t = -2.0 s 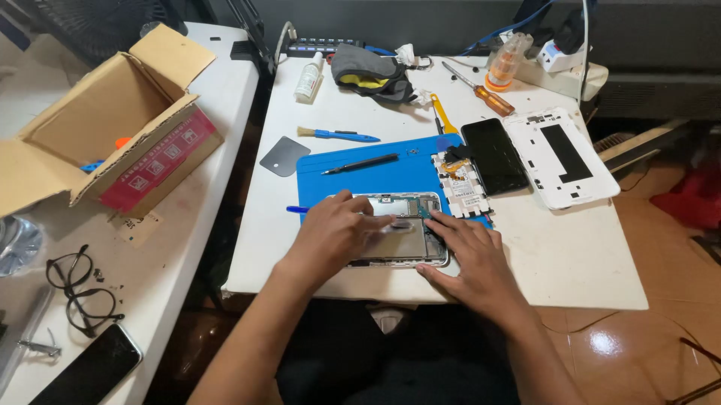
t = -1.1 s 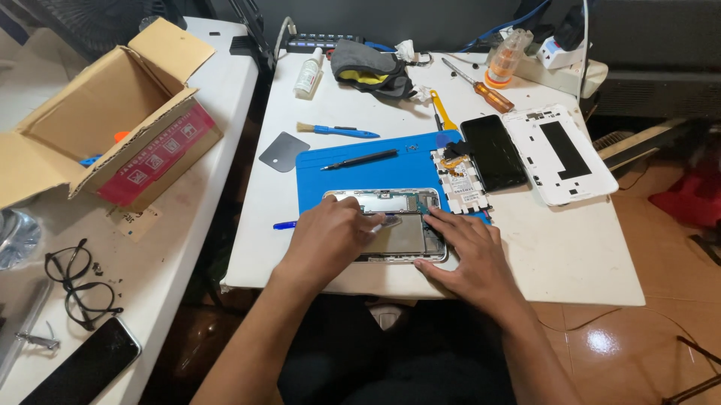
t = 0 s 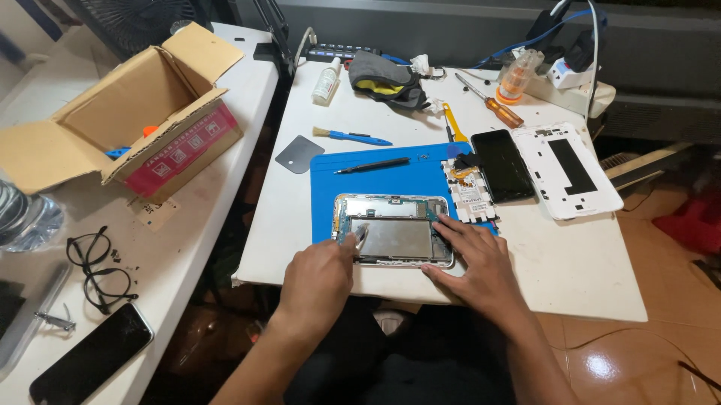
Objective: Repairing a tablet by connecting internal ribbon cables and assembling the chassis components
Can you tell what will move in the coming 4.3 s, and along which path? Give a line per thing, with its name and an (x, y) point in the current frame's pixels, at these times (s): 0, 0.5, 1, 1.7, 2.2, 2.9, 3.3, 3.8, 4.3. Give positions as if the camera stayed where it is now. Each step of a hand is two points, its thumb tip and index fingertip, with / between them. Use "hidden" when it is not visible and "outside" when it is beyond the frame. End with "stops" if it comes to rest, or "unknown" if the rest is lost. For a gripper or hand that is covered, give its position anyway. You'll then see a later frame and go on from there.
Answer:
blue and clear toothbrush: (331, 266) (316, 246) (312, 247) (329, 248) (297, 234) (304, 264) (304, 256) (301, 237) (300, 223)
left hand: (347, 252)/(352, 244) (345, 237)/(356, 224) (338, 246)/(360, 243) (362, 241)/(374, 242) (328, 221)/(338, 209) (321, 252)/(332, 219) (319, 247)/(334, 212) (317, 225)/(328, 196) (320, 214)/(333, 196)

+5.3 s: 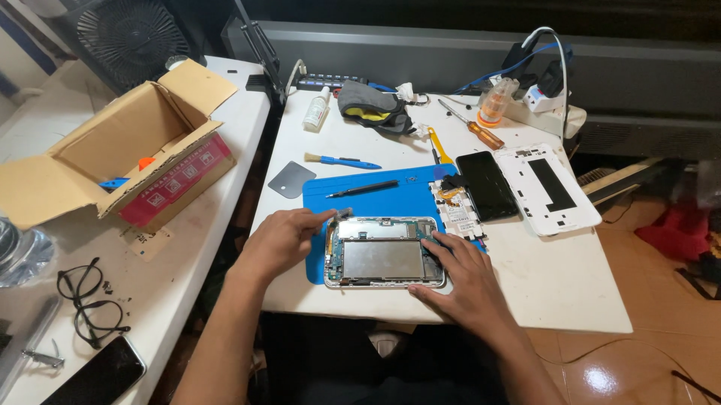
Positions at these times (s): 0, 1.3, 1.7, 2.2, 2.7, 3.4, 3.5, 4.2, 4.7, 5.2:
blue and clear toothbrush: (299, 226) (316, 212) (317, 214) (336, 214) (338, 210) (354, 207) (358, 207) (380, 209) (369, 208) (379, 218)
left hand: (312, 234)/(335, 210) (320, 214)/(353, 208) (317, 217)/(353, 211) (351, 216)/(375, 209) (343, 219)/(362, 225) (365, 213)/(390, 208) (370, 211)/(392, 210) (411, 222)/(421, 210) (399, 220)/(407, 212) (400, 228)/(420, 215)
right hand: (413, 288)/(423, 241) (414, 286)/(423, 240) (413, 287)/(422, 241) (414, 286)/(423, 240) (414, 284)/(424, 240) (413, 285)/(423, 242) (414, 284)/(423, 240) (414, 284)/(424, 245) (417, 284)/(424, 244) (421, 287)/(459, 225)

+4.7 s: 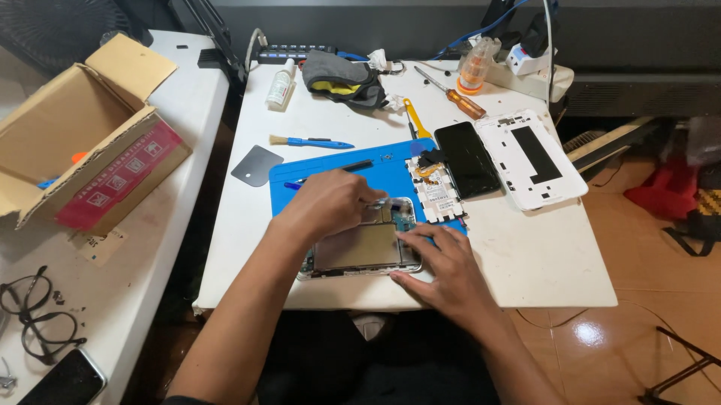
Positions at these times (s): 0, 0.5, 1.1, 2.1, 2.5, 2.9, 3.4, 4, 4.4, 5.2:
opened white tablet: (358, 237) (359, 237) (358, 238) (354, 235) (357, 236) (357, 236) (355, 236) (357, 237) (354, 233) (347, 222)
blue and clear toothbrush: (342, 195) (354, 205) (363, 259) (311, 153) stops
left hand: (373, 208)/(382, 198) (374, 216)/(395, 200) (386, 266)/(405, 234) (319, 143)/(338, 145) (328, 143)/(331, 137) (341, 169)/(343, 161) (357, 231)/(367, 197) (352, 231)/(372, 196) (351, 226)/(367, 194) (355, 205)/(362, 181)
right hand: (393, 276)/(399, 233) (398, 278)/(435, 211) (400, 278)/(443, 210) (395, 276)/(396, 262) (427, 197)/(424, 186) (406, 223)/(405, 211) (408, 239)/(407, 221) (429, 190)/(424, 182) (453, 169)/(447, 164) (427, 183)/(426, 175)

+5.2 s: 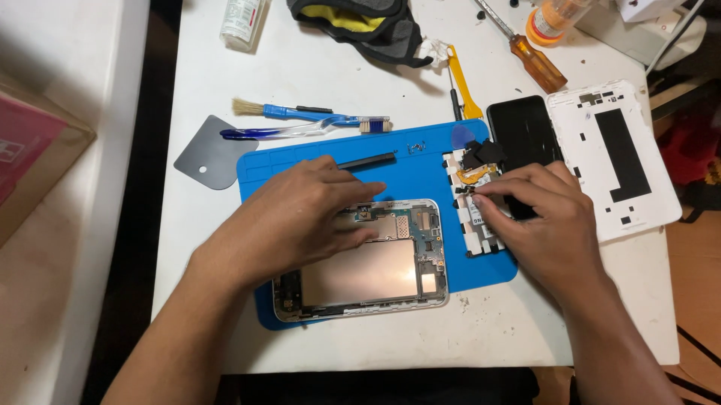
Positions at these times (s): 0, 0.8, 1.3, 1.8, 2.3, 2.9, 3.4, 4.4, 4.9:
opened white tablet: (359, 261) (354, 266) (344, 266) (339, 268) (344, 265) (346, 259) (349, 259) (357, 262) (365, 261)
small black and orange flex connector: (469, 190) (406, 232) (317, 177) (334, 184) (338, 185) stops
left hand: (372, 238)/(382, 196) (399, 241)/(406, 231) (315, 177)/(327, 171) (340, 192)/(353, 177) (294, 201)/(286, 204) (295, 323)/(291, 317) (298, 323)/(292, 313) (268, 311)/(273, 285) (319, 206)/(321, 188)
right hand: (475, 200)/(477, 190) (437, 247)/(439, 223) (299, 334)/(303, 313) (305, 336)/(305, 314) (320, 324)/(308, 325) (328, 331)/(310, 321) (327, 333)/(318, 322) (320, 325)/(335, 306) (337, 324)/(336, 298)

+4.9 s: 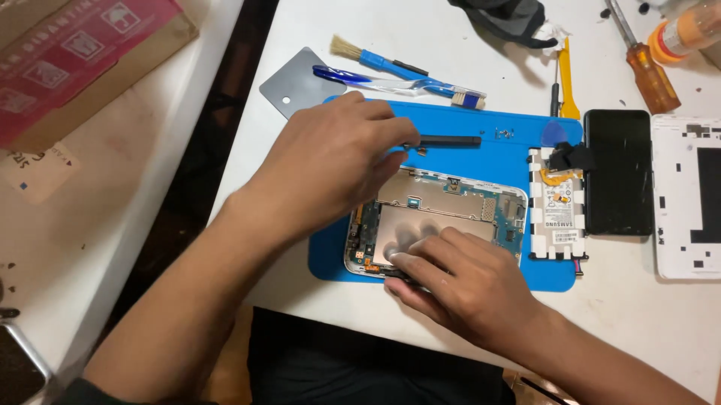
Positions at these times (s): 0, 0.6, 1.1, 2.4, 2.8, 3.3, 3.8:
opened white tablet: (435, 227) (438, 226) (437, 223) (430, 225) (430, 225) (439, 232) (476, 154)
small black and orange flex connector: (421, 151) (421, 151) (396, 135) (427, 216) (418, 171) (407, 128) hidden
left hand: (398, 161)/(406, 143) (413, 145)/(398, 143) (386, 135)/(387, 131) (419, 224)/(426, 207) (403, 175)/(407, 180) (402, 129)/(403, 134) (392, 116)/(401, 116)
right hand: (386, 282)/(393, 257) (382, 292)/(392, 281) (380, 280)/(392, 258) (423, 224)/(445, 221) (376, 302)/(395, 261) (396, 289)/(414, 268) (485, 122)/(477, 110)

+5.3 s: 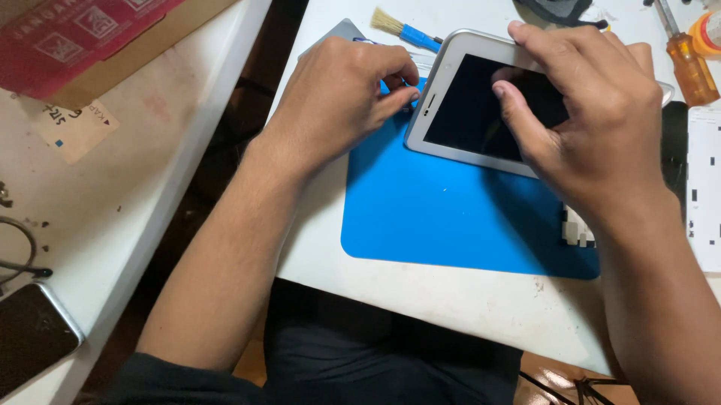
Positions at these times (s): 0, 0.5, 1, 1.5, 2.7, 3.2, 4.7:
opened white tablet: (530, 110) (530, 111) (522, 126) (485, 218) (520, 113) (525, 83) (485, 202)
left hand: (410, 94)/(408, 86) (404, 78)/(420, 61) (408, 85)/(411, 73) (409, 83)/(413, 72) (399, 89)/(413, 80) (403, 81)/(409, 69) (415, 195)/(428, 173)
right hand: (503, 82)/(514, 24) (498, 91)/(516, 28) (507, 104)/(514, 58) (448, 274)/(445, 251) (512, 92)/(528, 73) (524, 30)/(549, 49) (457, 256)/(415, 234)

